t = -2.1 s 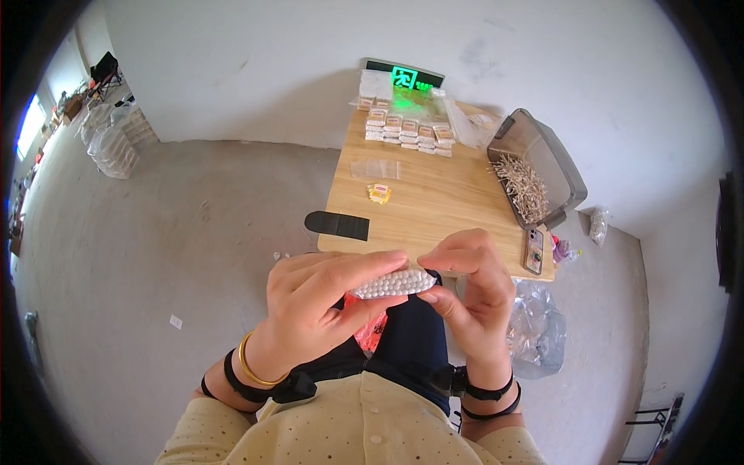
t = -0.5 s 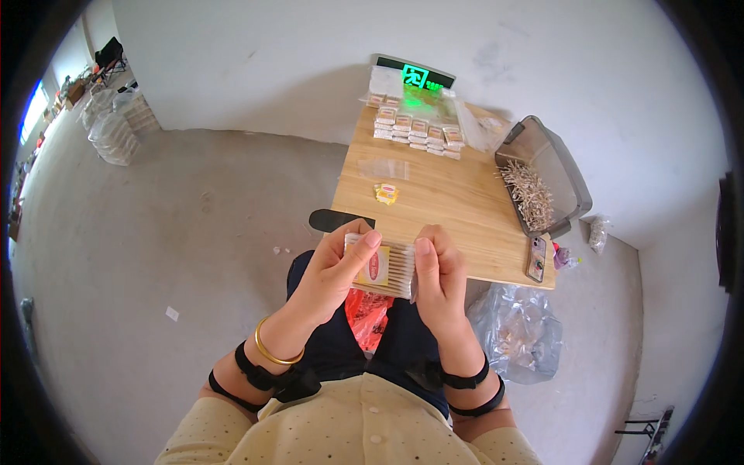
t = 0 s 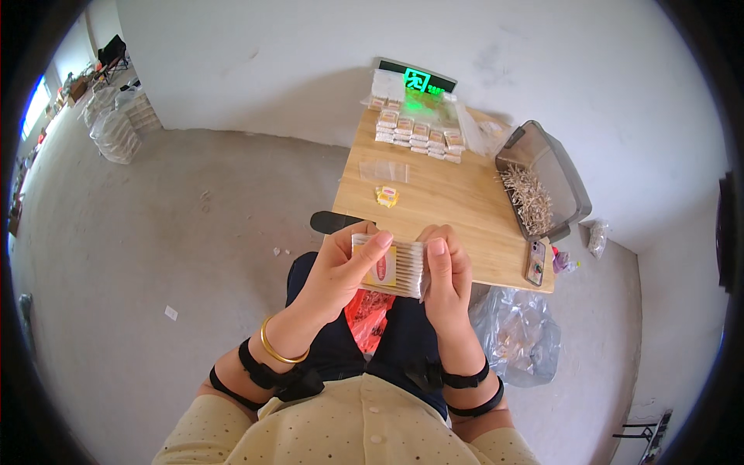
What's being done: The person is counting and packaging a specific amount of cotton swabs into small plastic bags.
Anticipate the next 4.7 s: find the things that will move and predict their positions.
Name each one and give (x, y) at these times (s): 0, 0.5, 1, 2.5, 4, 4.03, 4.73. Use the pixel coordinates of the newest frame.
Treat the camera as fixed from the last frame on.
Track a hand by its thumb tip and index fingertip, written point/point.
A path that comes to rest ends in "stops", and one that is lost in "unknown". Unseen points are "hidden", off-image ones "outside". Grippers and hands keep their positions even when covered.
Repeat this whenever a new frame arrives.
labeled bag of cotton swabs: (389, 266) (393, 255) (394, 259) (409, 252) (420, 132) (422, 132) hidden
left hand: (384, 233)/(383, 257) (377, 221)/(385, 242) (384, 224)/(388, 238) (408, 274)/(410, 257) (417, 133)/(409, 130) (418, 133)/(410, 130) (435, 159)/(445, 131)
right hand: (435, 239)/(422, 260) (429, 244)/(424, 263) (425, 253)/(420, 267) (431, 275)/(434, 273) (452, 232)/(455, 232) stops

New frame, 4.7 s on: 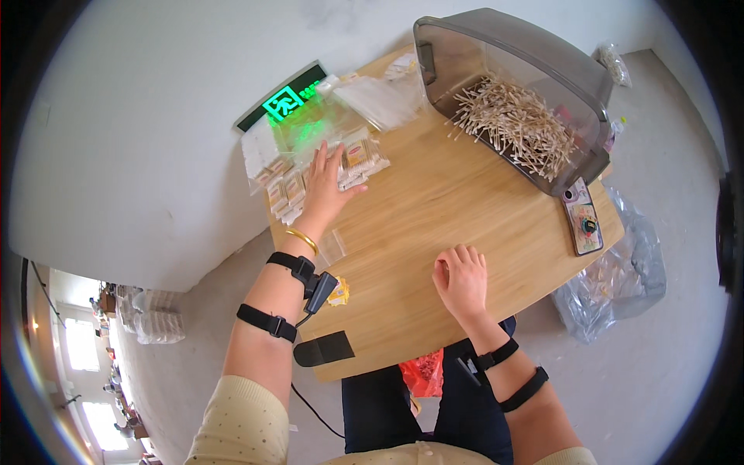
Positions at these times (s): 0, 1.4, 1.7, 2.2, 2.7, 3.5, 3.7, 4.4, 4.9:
small empty clear plastic bag: (331, 246) (329, 251) (329, 235) (324, 367) (313, 427) (294, 462) (290, 457) (285, 448) (282, 447)
left hand: (361, 184)/(340, 144) (335, 239)/(324, 234) (332, 218)/(327, 215) (321, 348)/(322, 349) (321, 397)/(314, 397) (300, 434)/(298, 433) (294, 427)/(298, 426) (295, 442)/(274, 412) (316, 442)/(278, 425)
right hand: (440, 265)/(443, 265) (437, 263)/(441, 263) (439, 260)/(444, 260) (352, 320)/(355, 321) (323, 398)/(329, 397) (312, 435)/(311, 424) (309, 433)/(312, 420) (309, 420)/(313, 410) (301, 424)/(309, 416)

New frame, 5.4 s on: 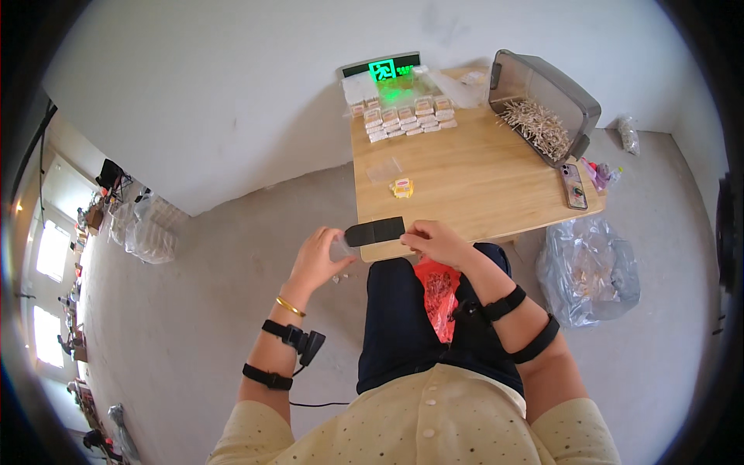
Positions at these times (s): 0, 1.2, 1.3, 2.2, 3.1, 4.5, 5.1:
small empty clear plastic bag: (342, 248) (348, 234) stops
left hand: (353, 257)/(341, 236) (358, 254)/(356, 225) (360, 254)/(357, 224) (419, 234)/(409, 215) (454, 215)/(453, 195) stops
right hand: (400, 238)/(407, 245) (441, 241)/(439, 249) (440, 241)/(439, 249) (460, 213)/(460, 213) (495, 206)/(503, 189) (548, 130)/(548, 128) (551, 145)/(546, 131)

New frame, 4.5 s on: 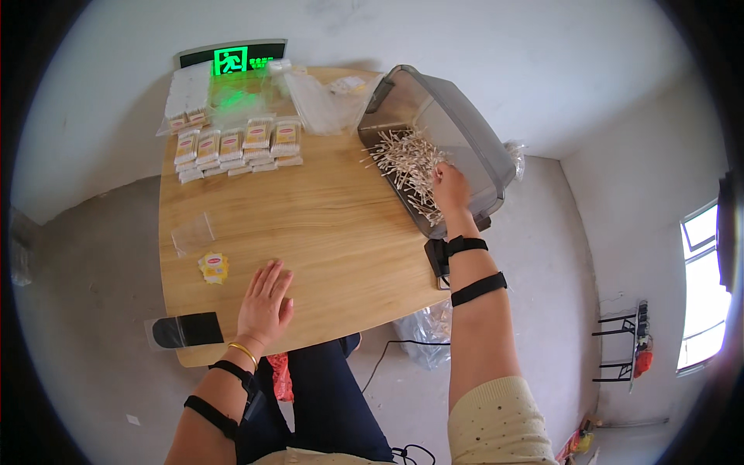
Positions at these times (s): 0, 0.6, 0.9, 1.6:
handful of loose cotton swabs: hidden (438, 179) (438, 170) (307, 242)
right hand: (436, 178)/(437, 175) (433, 192)/(432, 174) (433, 177)/(433, 168) (342, 239)/(343, 218)

